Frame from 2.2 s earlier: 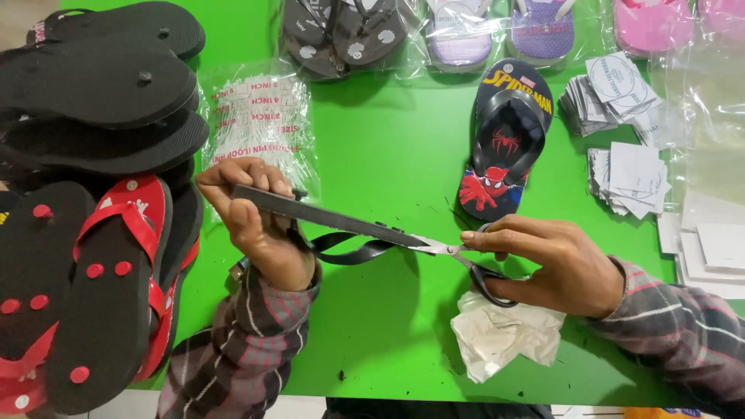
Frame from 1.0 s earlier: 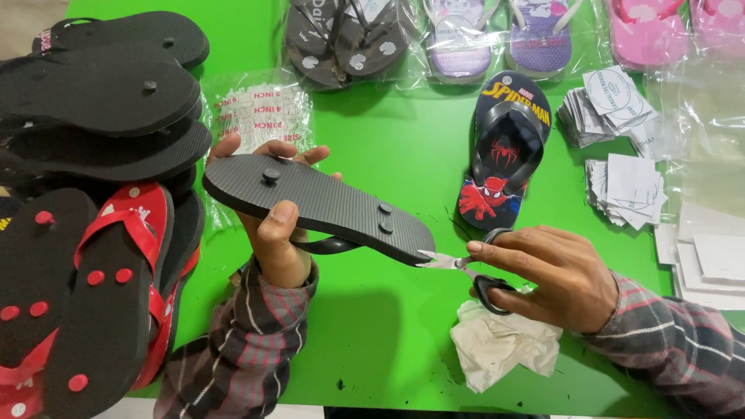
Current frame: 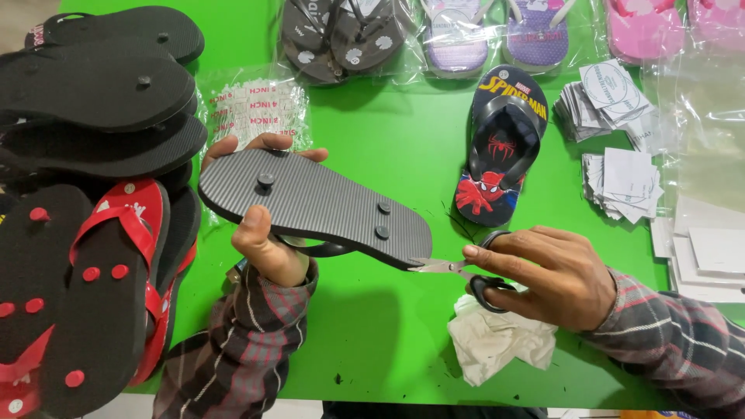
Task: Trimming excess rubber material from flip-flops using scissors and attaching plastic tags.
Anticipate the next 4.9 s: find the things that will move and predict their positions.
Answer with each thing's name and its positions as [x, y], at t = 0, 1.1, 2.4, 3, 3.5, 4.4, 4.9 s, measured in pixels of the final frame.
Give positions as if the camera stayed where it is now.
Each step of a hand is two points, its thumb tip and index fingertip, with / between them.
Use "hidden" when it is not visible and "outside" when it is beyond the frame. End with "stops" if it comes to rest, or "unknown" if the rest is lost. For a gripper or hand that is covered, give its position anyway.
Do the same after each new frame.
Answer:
Spider-Man flip-flop: [317, 204] [366, 199] [389, 203] [393, 202] [393, 201] [393, 199] [374, 212]
black-handled scissors: [460, 268] [464, 236] [466, 249] [457, 247] [453, 245] [453, 249] [475, 261]
left hand: [258, 206]/[234, 150] [315, 167]/[303, 153] [380, 202]/[346, 138] [395, 231]/[390, 226] [398, 231]/[392, 226] [399, 231]/[395, 224] [395, 223]/[387, 224]
right hand: [477, 285]/[470, 251] [486, 259]/[471, 227] [491, 276]/[473, 243] [477, 264]/[459, 235] [487, 237]/[453, 230] [480, 246]/[455, 233] [497, 281]/[484, 243]

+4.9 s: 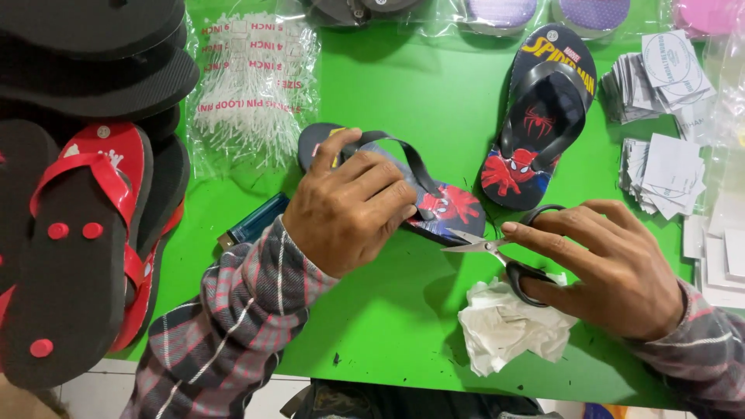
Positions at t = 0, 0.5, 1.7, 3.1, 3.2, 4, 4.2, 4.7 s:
Spider-Man flip-flop: [393, 184] [378, 198] [380, 199] [383, 203] [382, 203] [362, 230] [363, 226] [366, 207]
black-handled scissors: [495, 247] [496, 254] [492, 255] [490, 254] [491, 252] [485, 258] [497, 245] [502, 228]
left hand: [416, 199]/[407, 200] [417, 211]/[394, 204] [434, 210]/[397, 206] [439, 212]/[412, 209] [440, 214]/[411, 206] [428, 210]/[396, 202] [442, 210]/[385, 209] [410, 227]/[396, 195]
right hand: [515, 269]/[509, 228] [521, 273]/[516, 238] [516, 279]/[509, 242] [524, 265]/[505, 241] [520, 262]/[507, 238] [511, 271]/[503, 241] [514, 262]/[516, 231] [520, 246]/[521, 214]

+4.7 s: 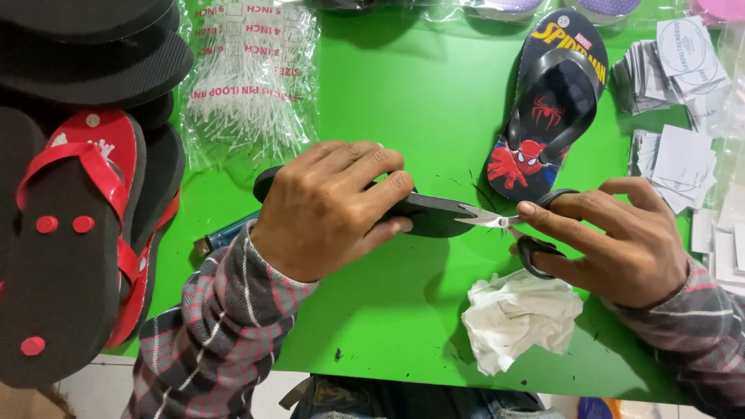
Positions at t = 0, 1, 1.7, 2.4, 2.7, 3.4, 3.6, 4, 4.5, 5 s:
black-handled scissors: [506, 222] [509, 235] [499, 248] [496, 251] stops
left hand: [412, 222]/[399, 189] [412, 226]/[399, 193] [413, 206]/[403, 206] [416, 206]/[404, 212] [412, 215]/[402, 210] [420, 216]/[402, 208] stops
right hand: [525, 241]/[527, 208] [535, 255]/[525, 225] [521, 276]/[512, 238] [516, 282]/[505, 241] [515, 281]/[506, 242] [520, 283]/[509, 242] [518, 285]/[508, 243] [524, 275]/[506, 241] [517, 285]/[502, 242] [521, 274]/[507, 240]

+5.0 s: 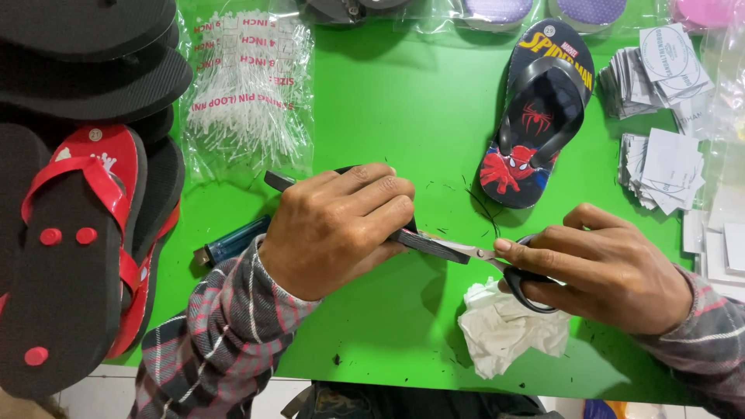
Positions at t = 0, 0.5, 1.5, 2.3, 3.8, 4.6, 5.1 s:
Spider-Man flip-flop: [368, 219] [377, 221] [379, 222] [379, 222] [398, 214] [420, 194] [441, 183]
black-handled scissors: [488, 255] [485, 260] [486, 262] [485, 261] [522, 245] [509, 269] [518, 260]
clear bag of white loop pins: [249, 88] [249, 88] [249, 88] [249, 88] [252, 89] [269, 69] [278, 66]
left hand: [416, 222]/[397, 215] [428, 222]/[407, 224] [432, 225]/[410, 224] [431, 230]/[412, 222] [428, 207]/[406, 228] [430, 216]/[435, 215] [447, 242]/[451, 242]
right hand: [516, 277]/[500, 243] [511, 288]/[494, 250] [517, 285]/[499, 252] [508, 290]/[497, 252] [527, 294]/[536, 229] [525, 287]/[523, 245] [531, 282]/[535, 236]

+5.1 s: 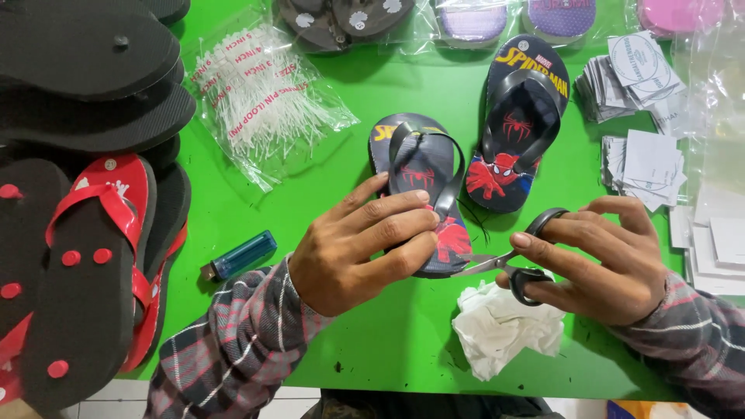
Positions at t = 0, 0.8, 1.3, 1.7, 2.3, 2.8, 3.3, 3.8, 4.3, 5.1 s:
black-handled scissors: [503, 262] [496, 265] [498, 269] [498, 274] stops
left hand: [427, 246]/[431, 246] [432, 248]/[433, 246] [436, 248]/[440, 243] [432, 246]/[450, 250] [428, 251]/[453, 253] stops
right hand: [517, 283]/[517, 238] [514, 279]/[513, 241] [519, 276]/[517, 248] [514, 287]/[513, 249] [513, 284]/[513, 254] stops

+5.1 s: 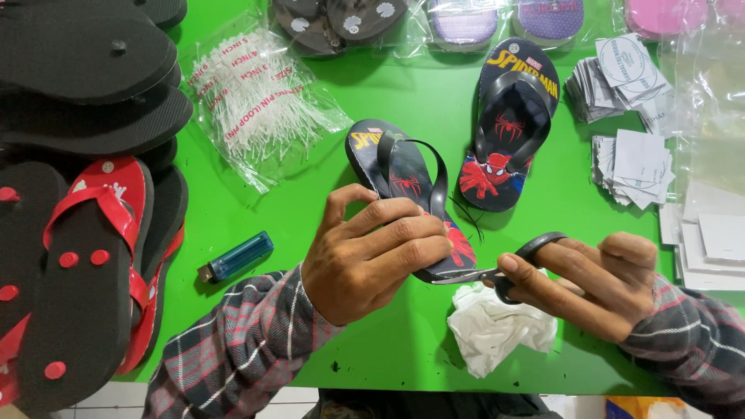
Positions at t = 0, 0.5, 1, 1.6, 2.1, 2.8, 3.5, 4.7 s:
left hand: [430, 242]/[449, 251] [432, 241]/[452, 252] [429, 238]/[448, 249] [432, 240]/[448, 249] [434, 240]/[453, 249] [425, 228]/[442, 234] stops

